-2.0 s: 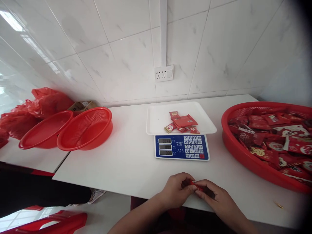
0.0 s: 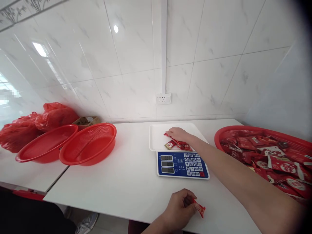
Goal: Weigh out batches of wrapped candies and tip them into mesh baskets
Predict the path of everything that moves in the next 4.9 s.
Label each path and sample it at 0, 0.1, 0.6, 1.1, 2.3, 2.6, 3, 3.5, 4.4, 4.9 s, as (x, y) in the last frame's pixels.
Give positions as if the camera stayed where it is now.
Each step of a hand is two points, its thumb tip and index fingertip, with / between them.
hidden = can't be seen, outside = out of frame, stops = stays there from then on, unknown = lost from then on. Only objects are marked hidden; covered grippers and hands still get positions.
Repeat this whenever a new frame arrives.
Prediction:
small orange-red wrapped candy: (200, 208) (200, 208) (196, 202) (200, 196) (201, 199) (203, 201) (206, 202) (206, 202) (209, 205) (209, 205)
red mesh basket: (89, 144) (89, 144) (89, 144) (89, 144) (130, 141) (132, 140) stops
bunch of small red and gold candies: (170, 140) (169, 140) (170, 140) (170, 140) (170, 140) (174, 139) (173, 139) (151, 127) (132, 141) (132, 141)
red packet bunched with small candies: (182, 144) (182, 144) (182, 144) (182, 144) (182, 144) (182, 144) (182, 144) (182, 144) (188, 138) (173, 130)
left hand: (200, 207)/(198, 200) (200, 207)/(197, 200) (196, 198)/(190, 192) (156, 169)/(156, 163) (151, 153)/(149, 147) (175, 147)/(177, 136) (178, 145)/(174, 136) (150, 129)/(152, 124) (195, 149)/(190, 143) (173, 132)/(173, 131)
right hand: (166, 132)/(170, 138) (167, 131)/(170, 138) (189, 156)/(185, 152) (193, 197)/(185, 190) (192, 200)/(185, 193) (192, 201)/(184, 193) stops

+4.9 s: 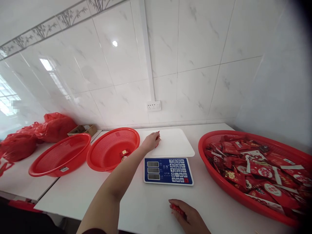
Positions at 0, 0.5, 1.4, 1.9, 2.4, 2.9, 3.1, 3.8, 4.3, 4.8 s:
small orange-red wrapped candy: (177, 209) (174, 207) (159, 156) (148, 144) stops
red packet bunched with small candies: (158, 137) (110, 144) (110, 144) (110, 144) (110, 144) hidden hidden hidden hidden hidden
red packet with gold print: hidden hidden hidden hidden hidden (228, 135) (200, 136) (167, 146) stops
left hand: (159, 139)/(160, 138) (130, 143)/(128, 136) (140, 182)/(142, 175) (158, 196)/(160, 194) (157, 193)/(159, 192) (156, 193)/(159, 193) (155, 193)/(159, 193) (155, 193)/(159, 193) (156, 191)/(158, 192) (156, 191)/(158, 192)
right hand: (172, 209)/(168, 201) (172, 209)/(168, 202) (165, 159)/(166, 144) (222, 156)/(219, 143) (225, 151)/(222, 144) (235, 134)/(228, 132) (205, 132)/(202, 125) (190, 125)/(184, 117) (216, 161)/(211, 150) (237, 143)/(236, 142)

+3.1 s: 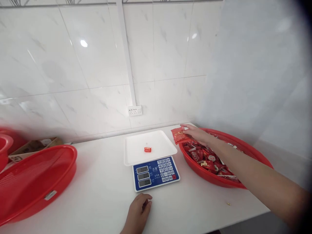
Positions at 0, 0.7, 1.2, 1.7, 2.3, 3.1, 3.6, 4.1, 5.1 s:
red packet with gold print: (179, 135) (154, 148) stops
small dark red candy with white label: hidden hidden hidden (208, 134) (202, 133) (129, 155) (129, 155) (130, 150) (133, 140)
small red candy with dark round logo: hidden hidden hidden hidden hidden (141, 150) (143, 158) (143, 157) (144, 155)
right hand: (183, 131)/(179, 126) (173, 126)/(167, 120) (193, 154)/(188, 146) (205, 137)/(204, 136) (198, 134)/(201, 135) (148, 139)/(148, 140) (136, 155)/(135, 148) (134, 153)/(133, 155) (138, 139)/(139, 141)

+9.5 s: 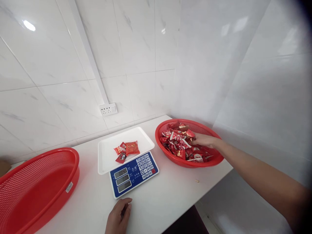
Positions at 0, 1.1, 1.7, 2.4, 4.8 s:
large red packet with barcode: hidden (191, 129) (198, 133) hidden hidden
red and white candy packet: hidden hidden hidden (183, 143) (121, 148)
right hand: (189, 146)/(182, 136) (192, 128)/(188, 126) (196, 130)/(195, 124) (183, 143)/(182, 140) unknown

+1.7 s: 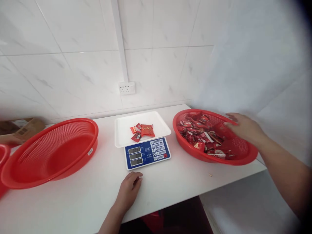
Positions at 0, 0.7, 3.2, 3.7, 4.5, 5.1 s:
red and white candy packet: hidden (203, 135) (137, 128) stops
right hand: (223, 123)/(223, 117) (205, 135)/(203, 131) unknown

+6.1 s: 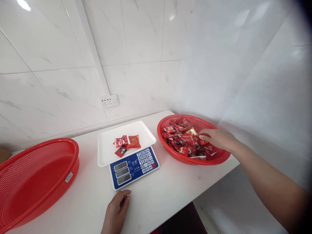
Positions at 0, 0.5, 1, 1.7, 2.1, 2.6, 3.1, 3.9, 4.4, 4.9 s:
right hand: (202, 135)/(199, 135) (196, 142)/(194, 142) (194, 155)/(196, 157) (200, 163)/(195, 167) (194, 157)/(183, 147) unknown

